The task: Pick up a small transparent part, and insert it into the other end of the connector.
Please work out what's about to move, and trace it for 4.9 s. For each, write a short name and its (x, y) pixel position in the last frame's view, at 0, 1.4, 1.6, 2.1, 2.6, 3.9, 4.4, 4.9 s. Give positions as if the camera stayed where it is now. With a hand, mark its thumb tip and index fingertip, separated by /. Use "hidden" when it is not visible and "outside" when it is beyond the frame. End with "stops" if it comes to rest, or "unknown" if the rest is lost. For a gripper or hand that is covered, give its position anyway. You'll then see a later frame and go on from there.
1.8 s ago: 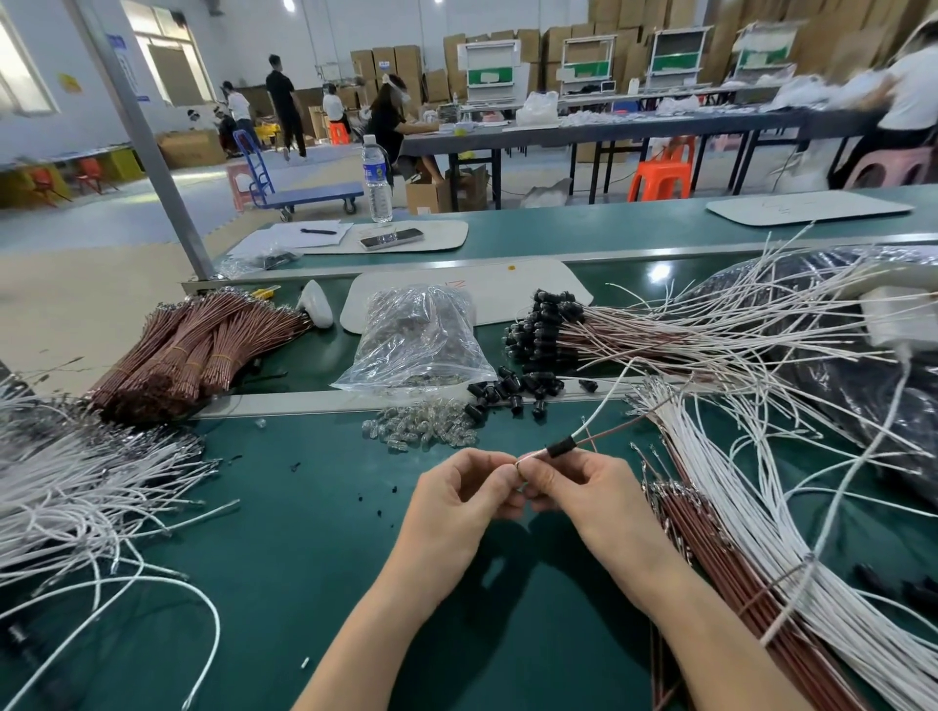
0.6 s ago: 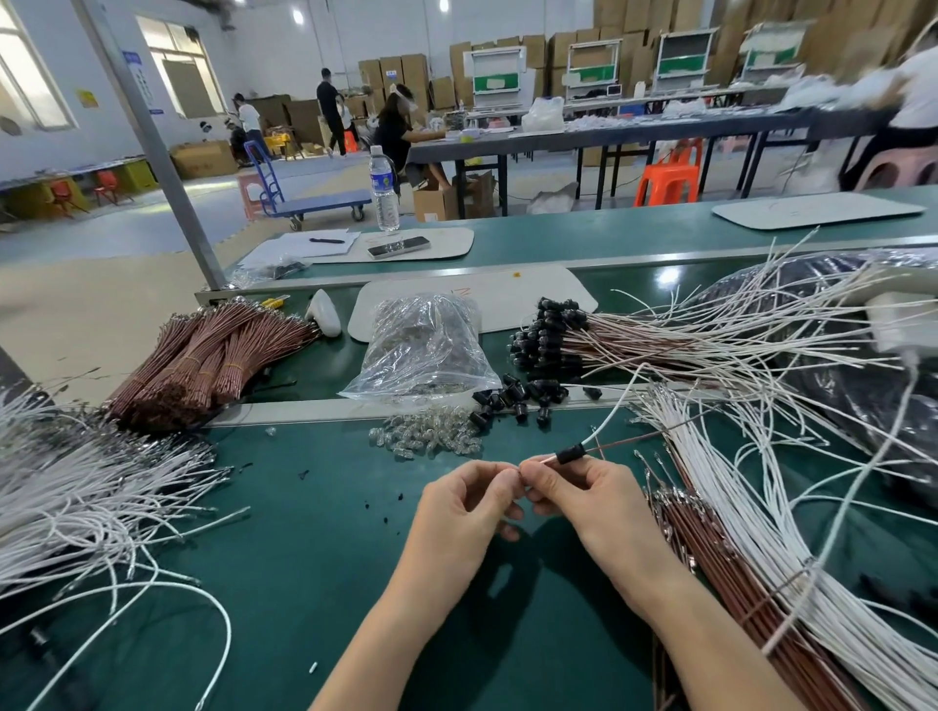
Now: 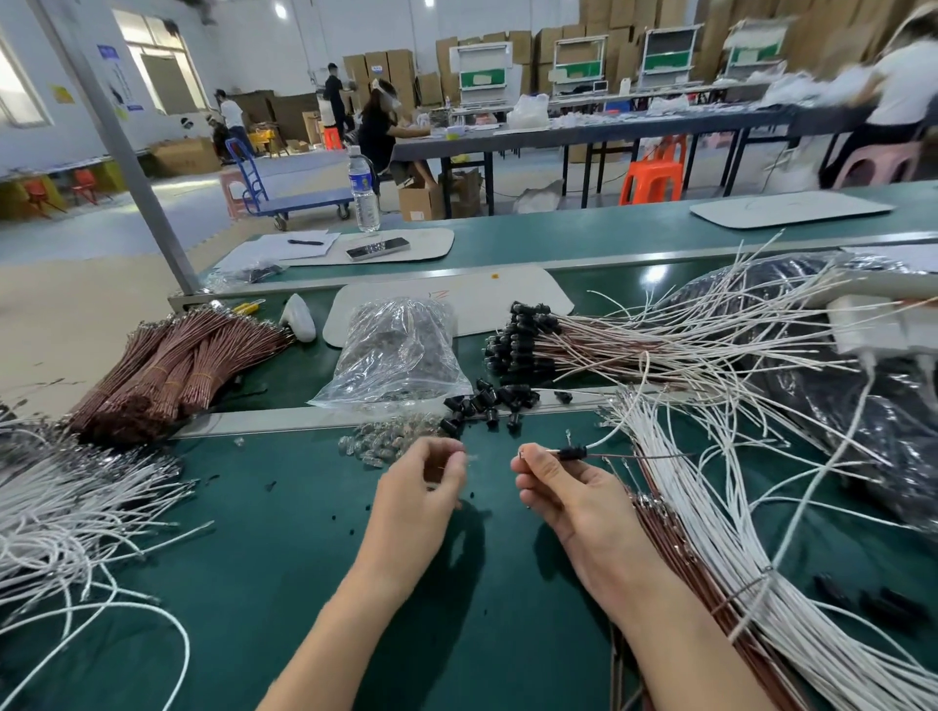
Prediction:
black connector with white and brown wires: (572, 453) (556, 459) (558, 460) (559, 459) (558, 458) (558, 462) (555, 465) (546, 470)
small transparent part: (463, 457) (500, 469) (499, 469) (503, 467) (501, 468) (505, 476) (503, 472) (491, 470)
left hand: (456, 452)/(462, 453) (490, 478)/(497, 461) (490, 478)/(496, 459) (494, 481)/(496, 465) (493, 481)/(499, 465) (495, 481)/(506, 462) (493, 480)/(501, 461) (497, 483)/(494, 463)
right hand: (527, 452)/(515, 458) (517, 459)/(499, 462) (517, 459)/(501, 462) (518, 459)/(501, 465) (515, 462)/(500, 469) (517, 465)/(502, 470) (514, 464)/(499, 468) (504, 463)/(486, 467)

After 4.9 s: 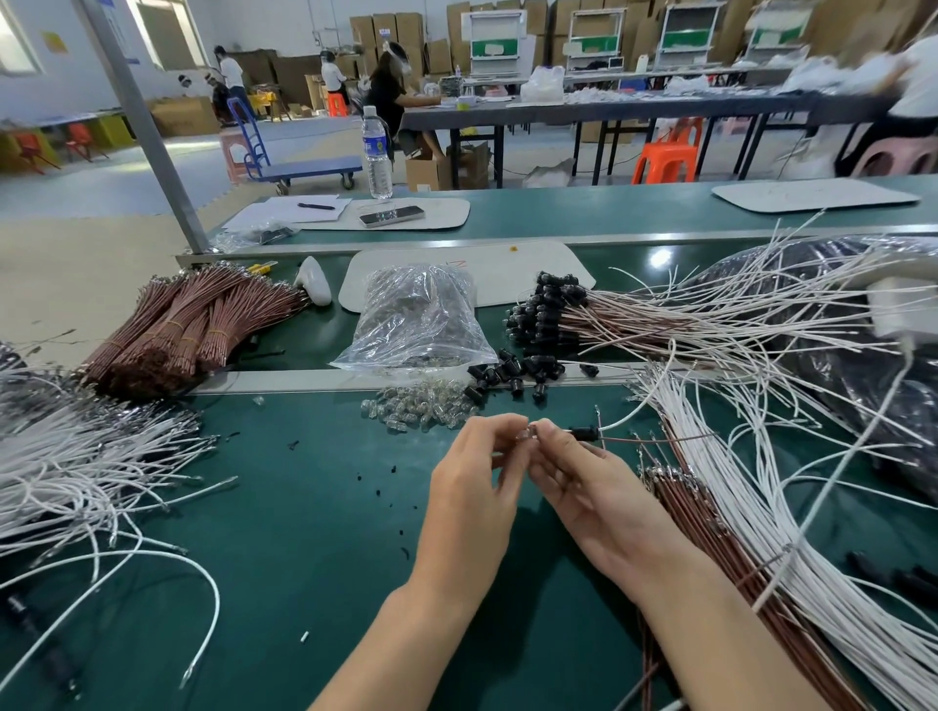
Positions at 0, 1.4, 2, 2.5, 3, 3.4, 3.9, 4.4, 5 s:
black connector with white and brown wires: (583, 434) (578, 428) (585, 433) (580, 432) (582, 433) (571, 424) (547, 436) (537, 442) (511, 444)
small transparent part: (526, 432) (530, 441) (527, 445) (526, 446) (526, 450) (524, 434) (527, 443) (520, 446) (498, 443)
left hand: (531, 446)/(531, 425) (530, 455)/(528, 442) (536, 457)/(533, 442) (528, 457)/(529, 446) (534, 459)/(532, 445) (521, 446)/(520, 439) (533, 453)/(531, 443) (529, 451)/(532, 435) (537, 447)/(497, 476)
right hand: (541, 425)/(521, 430) (547, 434)/(530, 440) (549, 437)/(532, 438) (543, 435)/(522, 445) (544, 437)/(524, 443) (569, 415)/(541, 416) (563, 425)/(535, 433) (552, 430)/(524, 438) (546, 441)/(544, 437)

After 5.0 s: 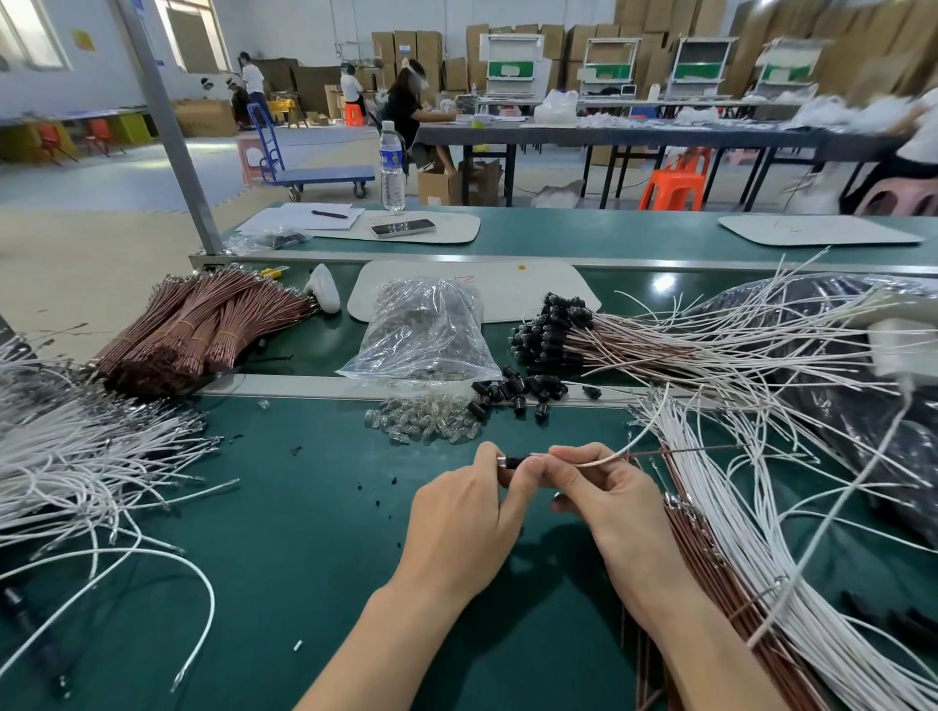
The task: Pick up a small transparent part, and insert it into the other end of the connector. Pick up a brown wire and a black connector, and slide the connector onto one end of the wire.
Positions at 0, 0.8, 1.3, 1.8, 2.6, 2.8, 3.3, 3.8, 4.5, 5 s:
black connector with white and brown wires: (513, 463) (513, 464) (498, 445) (507, 294) (572, 308) stops
brown wire: hidden hidden hidden hidden hidden hidden hidden (574, 452) (466, 448) (353, 403)
left hand: (538, 468)/(497, 495) (533, 466)/(518, 482) (517, 449)/(518, 454) (523, 279)/(527, 303) (560, 283)/(551, 278) (612, 410)/(614, 404) (704, 570)/(726, 570) (529, 438)/(546, 429) (423, 458)/(433, 450) (344, 405)/(357, 400)
right hand: (547, 462)/(545, 458) (554, 452)/(542, 454) (568, 443)/(544, 442) (723, 249)/(689, 253) (702, 341)/(686, 343) (702, 345)/(697, 327) (707, 395)/(705, 367) (701, 377)/(696, 349) (546, 413)/(528, 415) (562, 412)/(553, 401)

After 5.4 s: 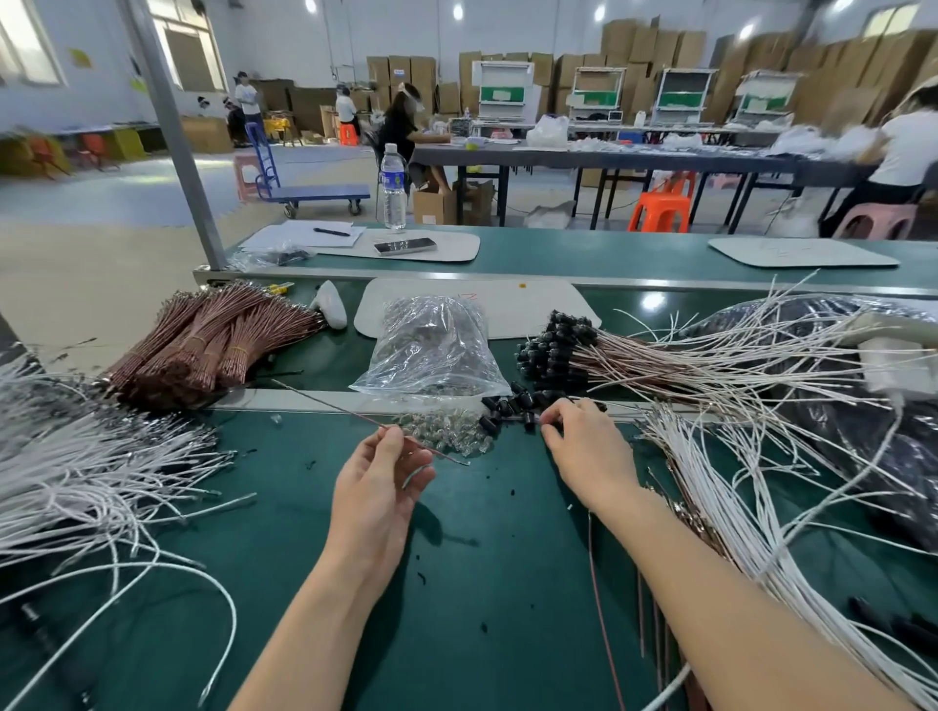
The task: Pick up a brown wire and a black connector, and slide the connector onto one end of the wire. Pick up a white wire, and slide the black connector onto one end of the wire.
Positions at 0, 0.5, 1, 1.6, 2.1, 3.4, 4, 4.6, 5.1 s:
brown wire: (377, 424) (496, 439) (515, 452) (512, 454) (516, 457) (605, 459) (728, 432) (790, 442) (801, 448)
black connector: hidden (598, 445) (608, 448) (611, 449) (617, 448) (588, 462) (734, 432) (797, 443) (803, 446)
brown wire: (601, 608) (601, 608) (601, 608) (601, 608) (601, 608) (601, 608) (626, 514) hidden hidden
left hand: (396, 428)/(403, 434) (449, 452)/(459, 441) (456, 455)/(466, 447) (455, 459)/(465, 453) (465, 463)/(473, 457) (542, 489)/(537, 457) (610, 613)/(617, 590) (719, 479)/(686, 473) (672, 395)/(682, 418)
right hand: (549, 420)/(543, 418) (599, 457)/(587, 430) (611, 454)/(610, 423) (613, 455)/(619, 417) (619, 456)/(632, 411) (596, 469)/(592, 433) (738, 433)/(753, 398) (799, 441)/(819, 410) (808, 439)/(806, 398)

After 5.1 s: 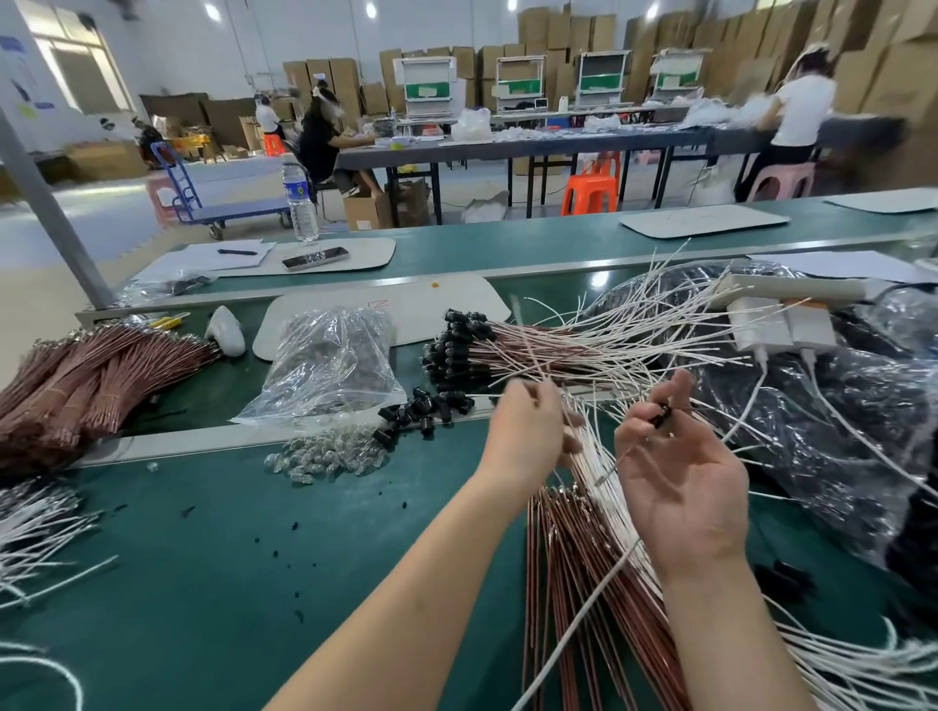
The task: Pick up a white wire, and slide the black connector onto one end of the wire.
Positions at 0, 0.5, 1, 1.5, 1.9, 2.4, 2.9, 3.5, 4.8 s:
brown wire: (660, 419) (472, 490) (460, 497) (533, 449) (529, 447) (517, 442) (518, 433) (508, 435) (460, 465)
black connector: (661, 416) (477, 472) (464, 478) (547, 428) (545, 425) (540, 426) (544, 423) (524, 429) (453, 466)
white wire: (583, 469) (397, 456) (344, 477) (330, 481) (332, 481) (311, 483) (306, 483) (299, 486) (334, 488)
left hand: (547, 383)/(559, 404) (336, 431)/(348, 435) (365, 471)/(382, 472) (322, 476)/(347, 476) (324, 478)/(346, 476) (323, 477)/(341, 472) (327, 477)/(346, 474) (323, 474)/(340, 468) (398, 472)/(408, 465)
right hand: (663, 410)/(661, 370) (477, 473)/(457, 430) (469, 479)/(449, 445) (548, 432)/(549, 396) (547, 430)/(548, 400) (541, 436)/(546, 405) (546, 432)/(551, 404) (524, 443)/(529, 406) (467, 465)/(447, 446)

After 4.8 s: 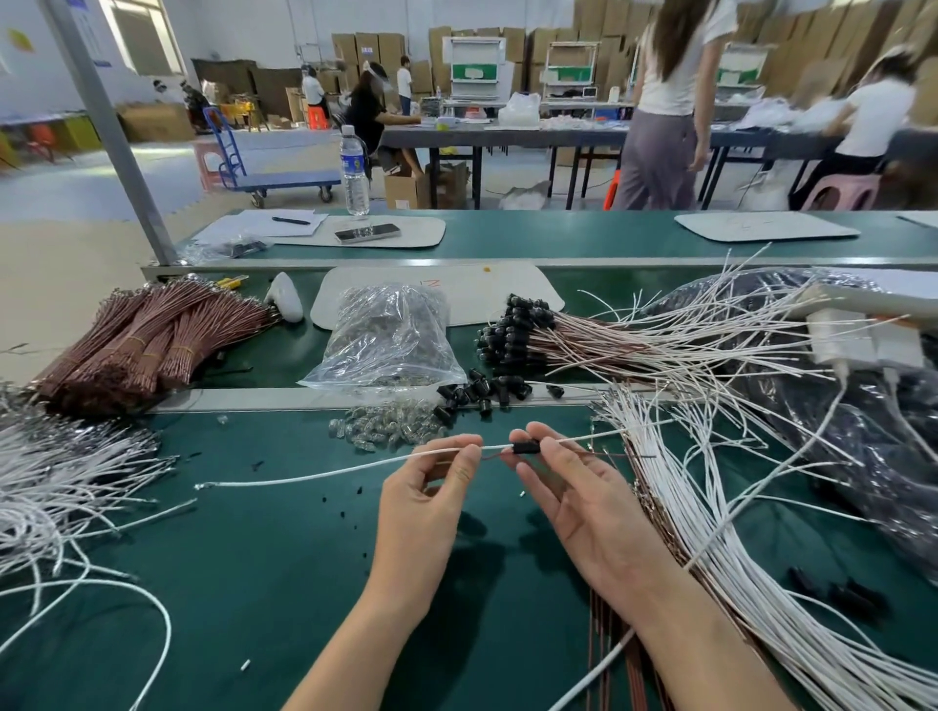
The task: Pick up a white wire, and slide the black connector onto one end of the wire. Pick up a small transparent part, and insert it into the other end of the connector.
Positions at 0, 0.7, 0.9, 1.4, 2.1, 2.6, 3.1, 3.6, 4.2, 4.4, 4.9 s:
brown wire: (535, 447) (515, 458) (515, 458) (503, 446) (479, 437) (511, 443) (536, 432) (596, 448) (601, 444) stops
black connector: (526, 447) (509, 459) (503, 459) (481, 446) (463, 439) (482, 446) (503, 443) (550, 446) stops
white wire: (410, 456) (398, 502) (393, 507) (440, 461) (521, 421) (555, 434) (575, 423) (594, 432) stops
left hand: (473, 447)/(483, 442) (505, 472)/(507, 452) (499, 464)/(505, 456) (480, 448)/(489, 445) (460, 443)/(471, 438) (482, 452)/(490, 441) (471, 453)/(476, 447) (490, 462)/(497, 456) (491, 465)/(497, 461) (488, 467)/(495, 457) (496, 472)/(500, 464)
right hand: (541, 448)/(521, 427) (520, 458)/(507, 450) (528, 451)/(513, 444) (600, 422)/(589, 416) (609, 411)/(575, 405) (558, 439)/(543, 427) (595, 425)/(578, 412) (527, 456)/(525, 440) stops

